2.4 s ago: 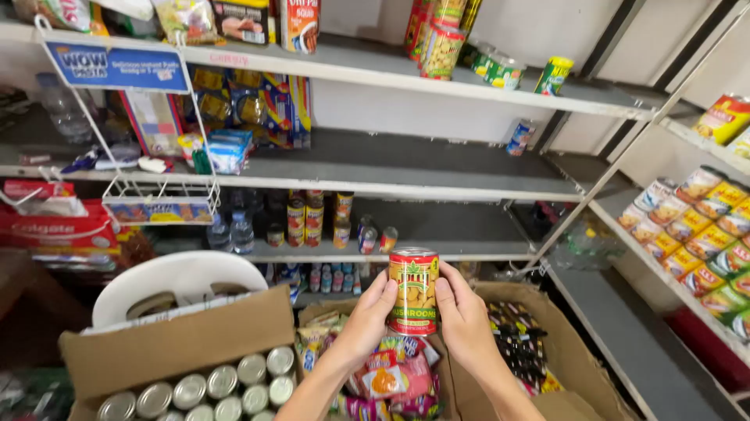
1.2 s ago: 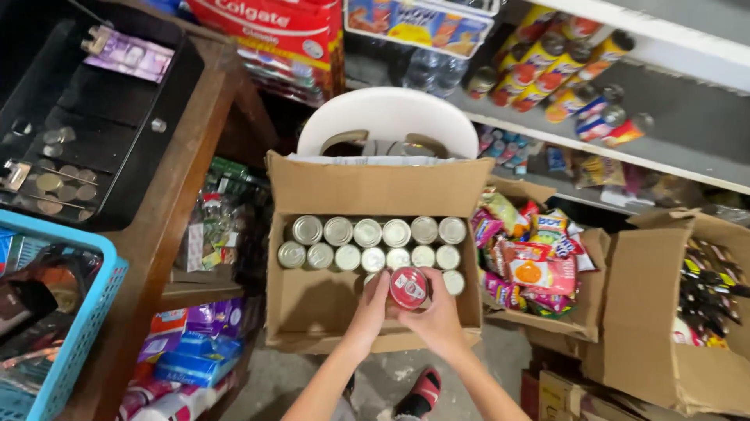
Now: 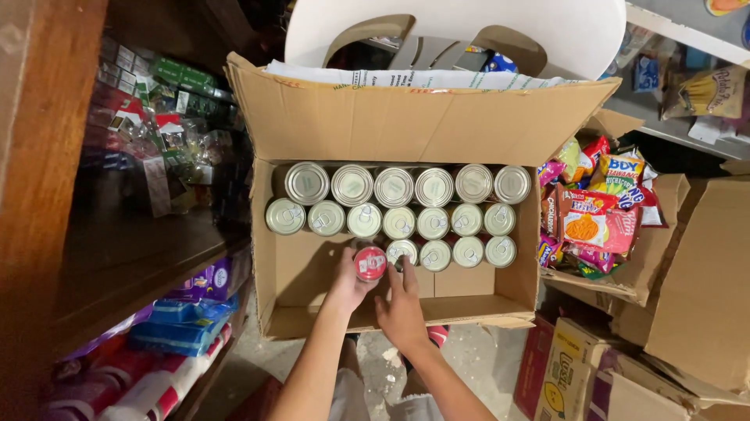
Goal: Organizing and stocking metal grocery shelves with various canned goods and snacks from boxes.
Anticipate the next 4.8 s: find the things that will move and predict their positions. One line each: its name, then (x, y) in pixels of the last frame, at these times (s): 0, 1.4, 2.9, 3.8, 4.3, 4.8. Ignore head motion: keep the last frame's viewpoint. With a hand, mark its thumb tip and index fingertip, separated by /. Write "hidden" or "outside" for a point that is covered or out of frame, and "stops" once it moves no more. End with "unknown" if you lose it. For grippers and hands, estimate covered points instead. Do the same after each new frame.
red Jolly mushroom can: (369, 263) (377, 249) stops
left hand: (351, 249)/(366, 249) (381, 282)/(383, 269) unknown
right hand: (379, 299)/(392, 262) (436, 336)/(445, 307) unknown

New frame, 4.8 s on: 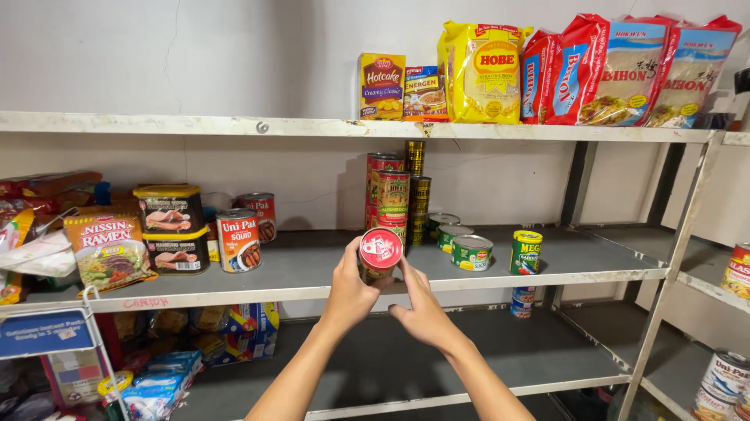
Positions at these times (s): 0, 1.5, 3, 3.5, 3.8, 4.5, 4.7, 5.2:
red Jolly mushroom can: (379, 256) outside outside outside outside outside stops
left hand: (391, 279)/(368, 236) outside outside outside outside outside outside outside
right hand: (392, 309)/(400, 253) outside outside outside outside outside outside outside

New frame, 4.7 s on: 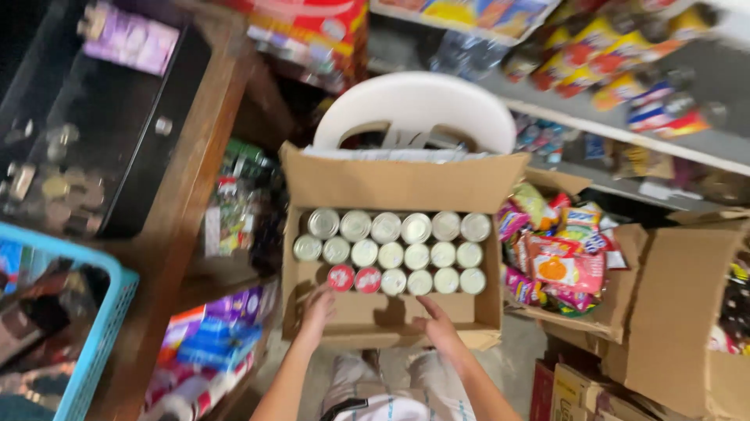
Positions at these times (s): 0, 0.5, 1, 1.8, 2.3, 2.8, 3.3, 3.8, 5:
left hand: (328, 292)/(329, 284) (409, 280)/(412, 269) outside unknown
right hand: (415, 320)/(417, 295) (564, 336)/(561, 319) outside outside outside outside outside outside unknown

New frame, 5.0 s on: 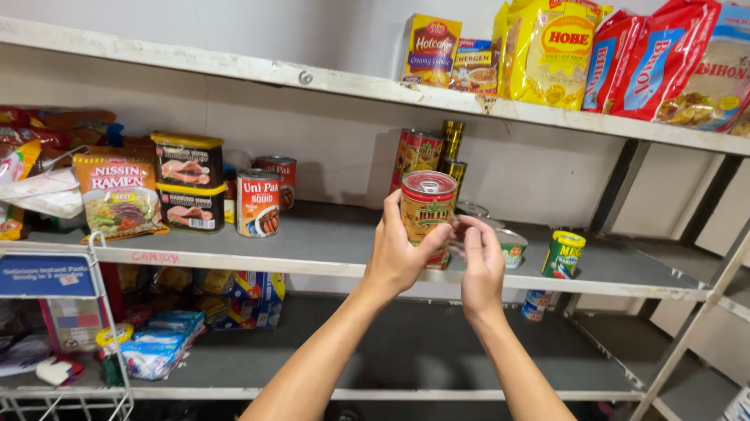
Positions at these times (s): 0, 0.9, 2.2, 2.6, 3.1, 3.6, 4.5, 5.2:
red Jolly mushroom can: (427, 209) outside outside outside outside outside outside outside
left hand: (448, 229)/(409, 187) outside outside outside outside outside outside outside
right hand: (474, 229)/(461, 218) outside outside outside outside outside outside outside

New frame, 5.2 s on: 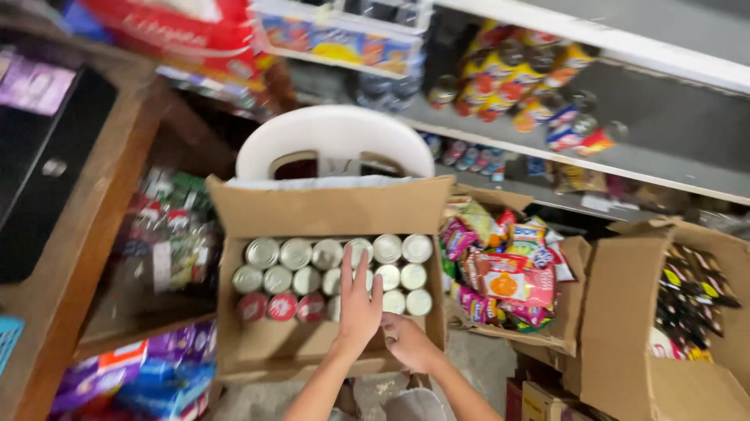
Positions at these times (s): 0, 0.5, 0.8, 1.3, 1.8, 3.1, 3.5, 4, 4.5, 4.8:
red Jolly mushroom can: hidden hidden outside outside outside outside outside outside (471, 278) (341, 310)
left hand: (379, 279)/(364, 252) (589, 245)/(597, 206) outside outside outside outside outside outside/(731, 104) (439, 231)/(444, 210) (331, 268)/(339, 252)
right hand: (391, 342)/(374, 317) (573, 255)/(571, 228) outside outside outside outside outside outside/(737, 134) (486, 254)/(458, 222) (389, 264)/(356, 257)

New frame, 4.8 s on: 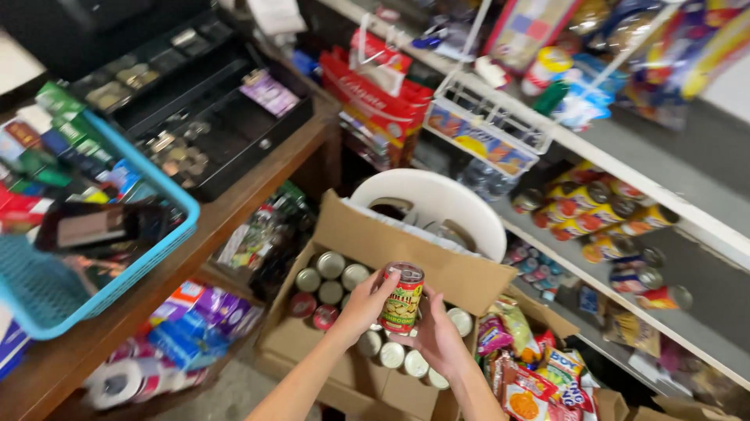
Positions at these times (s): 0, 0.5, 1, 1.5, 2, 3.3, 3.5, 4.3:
red Jolly mushroom can: (401, 298) (312, 298) (296, 308) (294, 303) (290, 288) (303, 328) hidden hidden
left hand: (396, 275)/(402, 271) (318, 285)/(318, 282) (296, 309)/(298, 310) (303, 316)/(297, 314) (306, 306)/(296, 301) (436, 328)/(436, 307) (581, 323)/(591, 301) outside
right hand: (440, 292)/(411, 282) (346, 288)/(335, 294) (310, 303)/(314, 297) (314, 309)/(312, 300) (313, 308)/(309, 295) (484, 378)/(478, 341) (596, 396)/(593, 357) outside

